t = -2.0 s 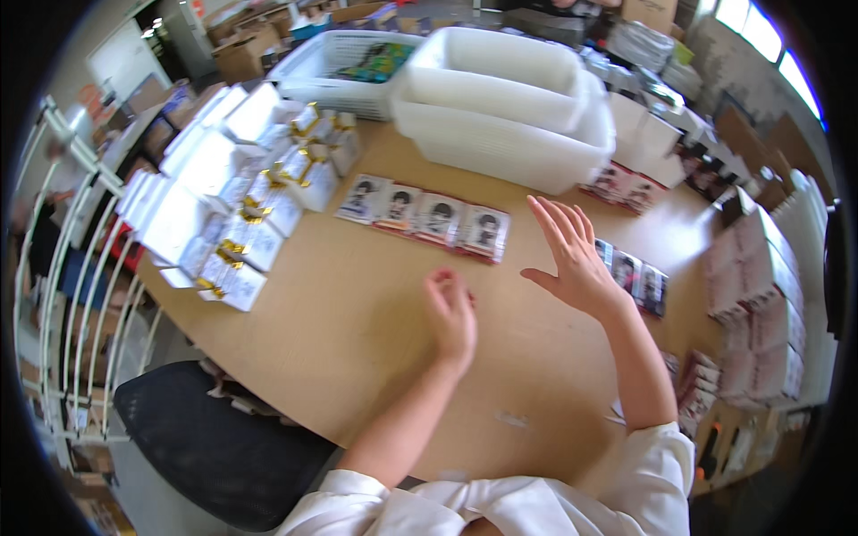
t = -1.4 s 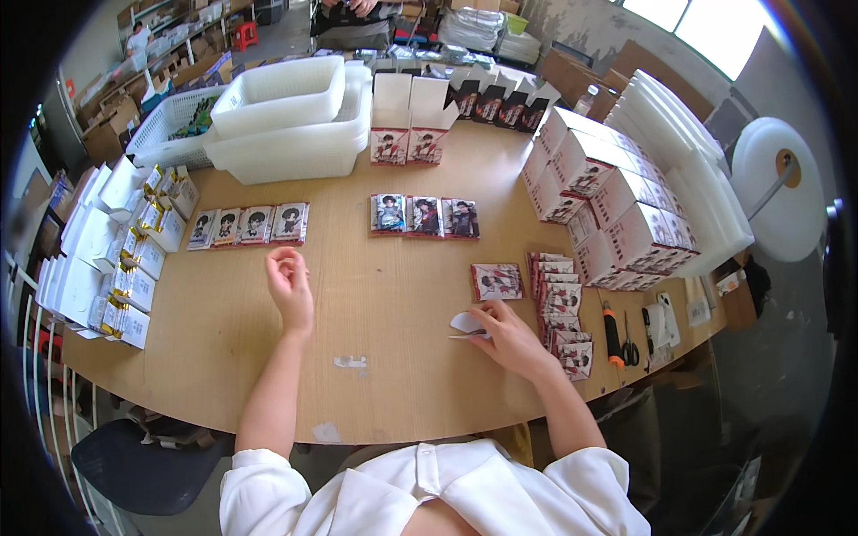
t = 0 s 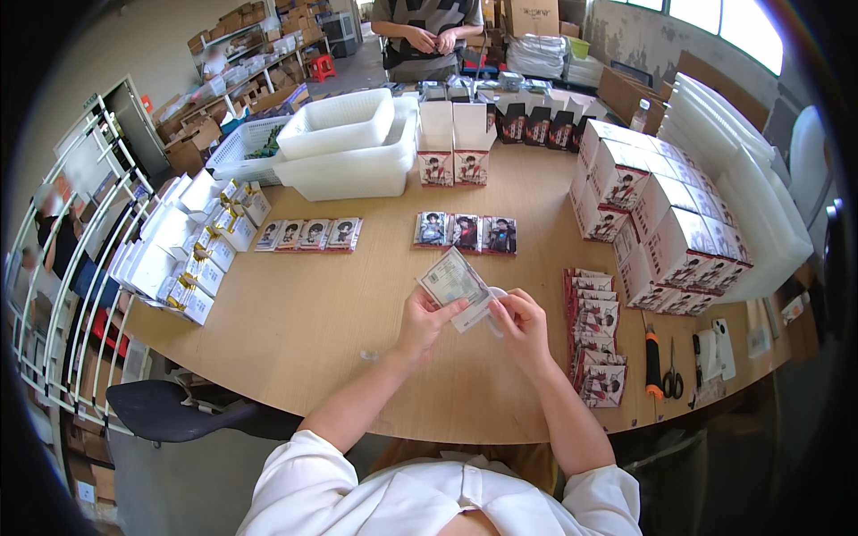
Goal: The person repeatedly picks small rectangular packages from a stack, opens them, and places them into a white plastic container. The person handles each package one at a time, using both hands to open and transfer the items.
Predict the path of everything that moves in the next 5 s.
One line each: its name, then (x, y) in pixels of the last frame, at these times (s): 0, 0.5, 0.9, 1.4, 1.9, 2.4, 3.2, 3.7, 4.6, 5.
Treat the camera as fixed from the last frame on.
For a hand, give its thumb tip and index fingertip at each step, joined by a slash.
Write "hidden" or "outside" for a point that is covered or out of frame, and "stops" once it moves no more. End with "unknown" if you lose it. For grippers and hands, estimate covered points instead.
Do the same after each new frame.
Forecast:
white plastic letter opener: (495, 308) (488, 313) (507, 297) (495, 316) (509, 298) (508, 295) (505, 295) (474, 270) (466, 275) (469, 281)
red and white card packet: (456, 287) (470, 332) (446, 309) (446, 320) (424, 308) (417, 301) (407, 295) (408, 307) (405, 301) (425, 317)
left hand: (462, 299)/(451, 276) (473, 353)/(479, 302) (462, 310)/(452, 288) (461, 313)/(458, 294) (401, 268)/(467, 282) (411, 284)/(443, 282) (389, 276)/(427, 268) (392, 280)/(424, 304) (419, 318)/(421, 304) (436, 338)/(441, 324)
right hand: (497, 303)/(494, 307) (492, 315)/(493, 316) (519, 300)/(524, 274) (502, 319)/(504, 293) (518, 300)/(521, 279) (517, 303)/(520, 285) (517, 307)/(521, 291) (498, 290)/(493, 259) (485, 294)/(481, 265) (486, 295)/(489, 281)

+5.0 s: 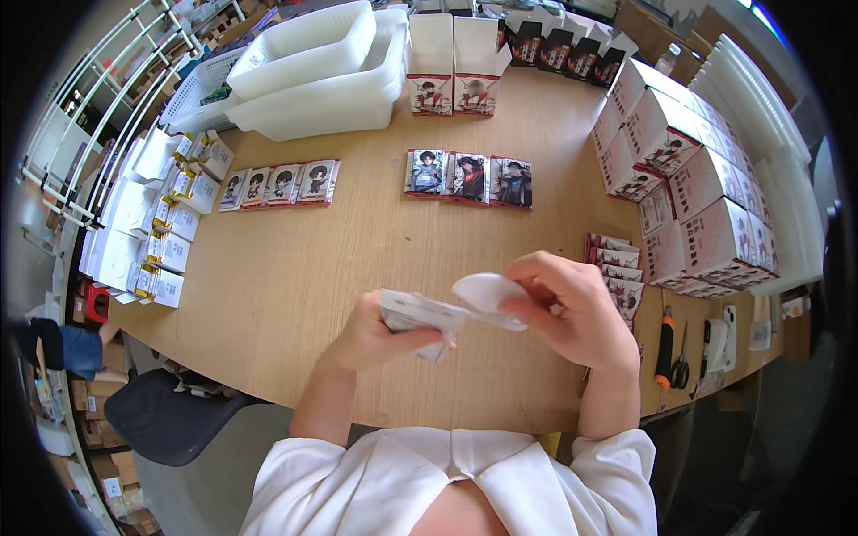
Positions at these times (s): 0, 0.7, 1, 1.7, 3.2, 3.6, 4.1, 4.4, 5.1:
white plastic letter opener: (488, 299) (508, 312) (507, 307) (500, 304) (481, 305) (499, 268) (497, 311) stops
red and white card packet: (422, 323) (452, 333) (441, 327) (445, 333) (488, 355) (447, 314) (417, 272) (427, 279) (422, 272)
blue cartoon character card: hidden hidden hidden hidden hidden hidden hidden (423, 280) (453, 256)
left hand: (437, 338)/(443, 320) (454, 332)/(475, 323) (420, 292)/(454, 302) (451, 337)/(465, 323) (504, 374)/(516, 360) (437, 302)/(476, 291) (441, 318)/(411, 232) (445, 306)/(414, 242) (449, 289)/(413, 236)
right hand: (506, 303)/(511, 283) (498, 302)/(517, 301) (495, 298)/(514, 296) (484, 295)/(510, 293) (458, 308)/(480, 301) (500, 256)/(510, 256) (498, 272)/(496, 261) (469, 287)/(454, 273) (480, 256)/(479, 253)

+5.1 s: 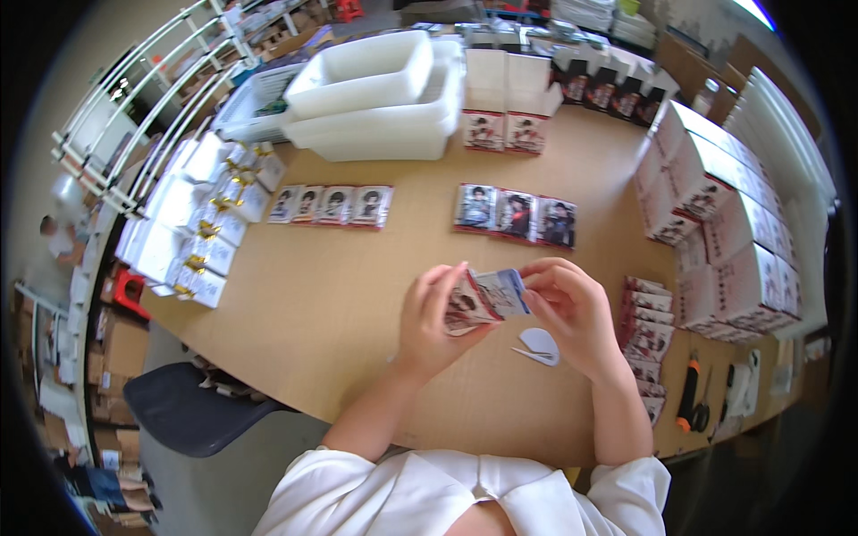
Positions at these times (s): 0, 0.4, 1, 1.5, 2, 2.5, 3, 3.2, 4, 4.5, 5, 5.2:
red and white card packet: (469, 304) (478, 328) (461, 294) (437, 268) (450, 277) (454, 289) (405, 210) stops
blue cartoon character card: (501, 292) (530, 289) (482, 269) (453, 275) (452, 279) (455, 290) (405, 209) stops
left hand: (493, 322)/(465, 269) (481, 339)/(483, 311) (459, 294)/(468, 273) (436, 283)/(445, 267) (445, 288)/(454, 268) (442, 280)/(450, 267) (407, 278)/(411, 273) (409, 276)/(414, 272) (410, 273)/(416, 273) (405, 275)/(413, 274) (414, 272)/(413, 269) (431, 276)/(427, 273)
right hand: (527, 294)/(526, 291) (562, 270)/(553, 274) (514, 285)/(518, 254) (488, 314)/(487, 280) (486, 331)/(484, 272) (457, 336)/(426, 257) (410, 238)/(400, 178) (408, 239)/(396, 178) (401, 238)/(391, 174) (399, 227)/(392, 159) (594, 269)/(582, 212) (626, 354)/(627, 307)

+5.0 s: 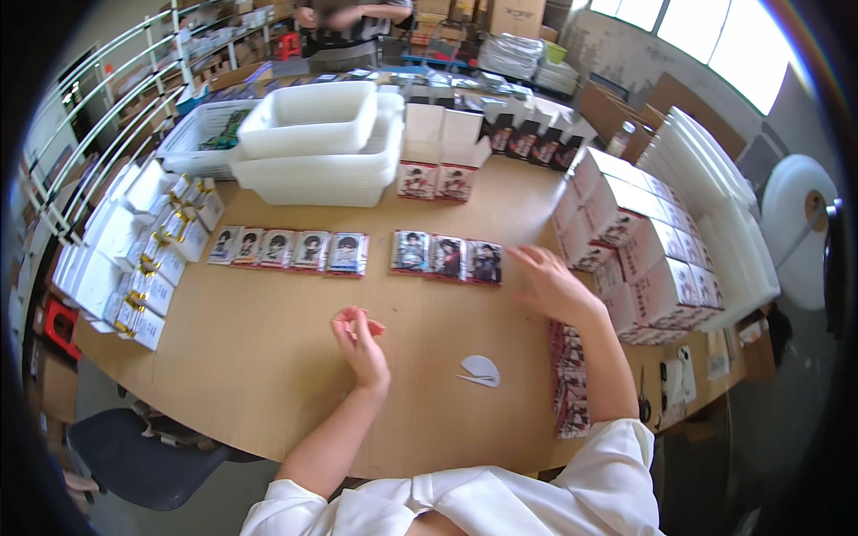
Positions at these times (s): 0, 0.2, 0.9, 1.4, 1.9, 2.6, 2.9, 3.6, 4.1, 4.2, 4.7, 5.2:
white plastic letter opener: (480, 371) (480, 371) (480, 371) (480, 371) (480, 371) (480, 371) (472, 368) (476, 377) (485, 396) stops
red and white card packet: (574, 417) (574, 417) (582, 415) (516, 418) (444, 402) (430, 407) (420, 405) (403, 397) (411, 409) (411, 409) (411, 409) (419, 420)
left hand: (356, 313)/(354, 311) (373, 316)/(368, 313) (488, 398)/(494, 386) (498, 441)/(524, 399) (449, 425)/(449, 375) (412, 375)/(424, 373) (403, 372)/(423, 374) (389, 374)/(400, 369) (410, 397)/(405, 381) unknown
right hand: (520, 299)/(507, 251) (560, 364)/(555, 325) (582, 432)/(598, 395) (518, 427)/(531, 409) (474, 421)/(478, 385) (471, 387)/(469, 375) (476, 384)/(486, 359) (478, 380)/(485, 361) (489, 395)/(490, 375) stops

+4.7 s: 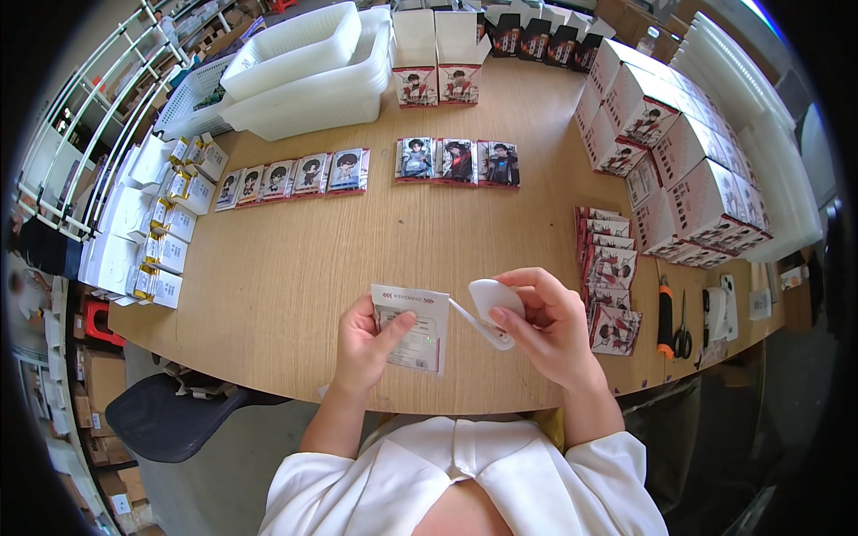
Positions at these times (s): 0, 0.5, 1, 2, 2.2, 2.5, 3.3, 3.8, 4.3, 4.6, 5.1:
white plastic letter opener: (492, 312) (495, 311) (495, 307) (492, 316) (486, 310) (477, 312) (549, 302) (551, 331) stops
red and white card packet: (410, 330) (419, 343) (431, 322) (465, 357) (467, 355) (475, 359) (390, 277) (390, 290) (429, 326) (434, 323) (435, 312)
orange and black character card: hidden hidden hidden hidden hidden hidden hidden hidden (425, 329) (439, 318) (448, 313)
left hand: (409, 317)/(405, 302) (417, 335)/(414, 318) (438, 342)/(434, 319) (473, 370)/(473, 349) (476, 367)/(477, 346) (486, 369)/(488, 346) (383, 284)/(396, 257) (372, 311)/(394, 248) (443, 350)/(419, 286) (443, 339)/(421, 289) (440, 325)/(428, 287)
right hand: (497, 310)/(501, 286) (496, 309)/(498, 288) (493, 307)/(493, 284) (489, 314)/(479, 302) (483, 311)/(473, 300) (476, 312)/(465, 302) (549, 289)/(554, 278) (565, 303)/(572, 300) (474, 346)/(469, 325) (460, 338)/(458, 325) (456, 324)/(455, 311)

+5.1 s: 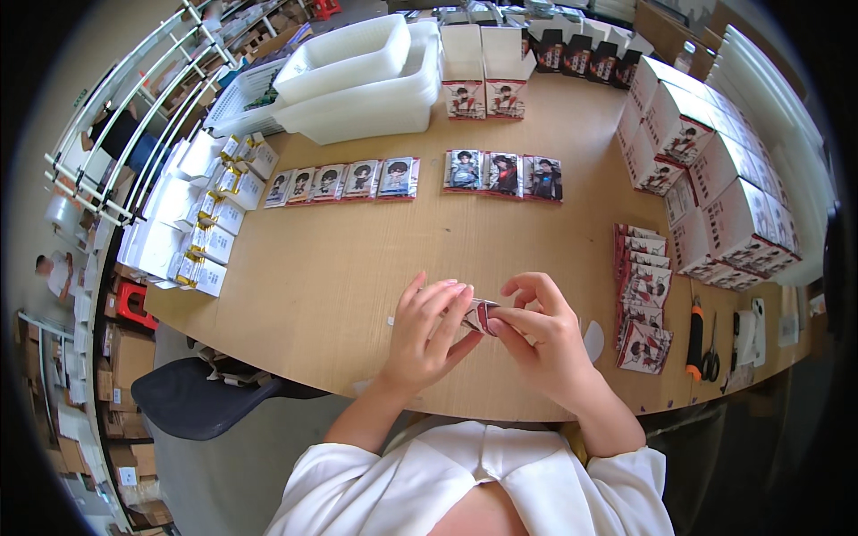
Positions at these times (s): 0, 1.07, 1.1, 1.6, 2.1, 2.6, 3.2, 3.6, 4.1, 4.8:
red and white card packet: (476, 316) (463, 337) (459, 336) (463, 275) (467, 299) (473, 314) (477, 312) (560, 197) (583, 186) (581, 187)
orange and black character card: (488, 318) (520, 298) (521, 296) (486, 287) (475, 301) (479, 315) (485, 316) (560, 195) (583, 183) (581, 184)
left hand: (479, 330)/(471, 292) (462, 358)/(465, 328) (460, 352)/(463, 323) (470, 300)/(474, 272) (469, 313)/(471, 277) (467, 330)/(477, 287) (471, 324)/(478, 286) (457, 296)/(465, 279) (443, 287)/(451, 275) (431, 284)/(441, 271)
right hand: (495, 329)/(495, 316) (552, 278)/(542, 281) (557, 275)/(547, 275) (513, 308)/(521, 266) (506, 334)/(505, 286) (491, 358)/(484, 286) (493, 355)/(469, 269) (566, 243)/(558, 157) (592, 217)/(574, 161) (628, 218)/(623, 153)

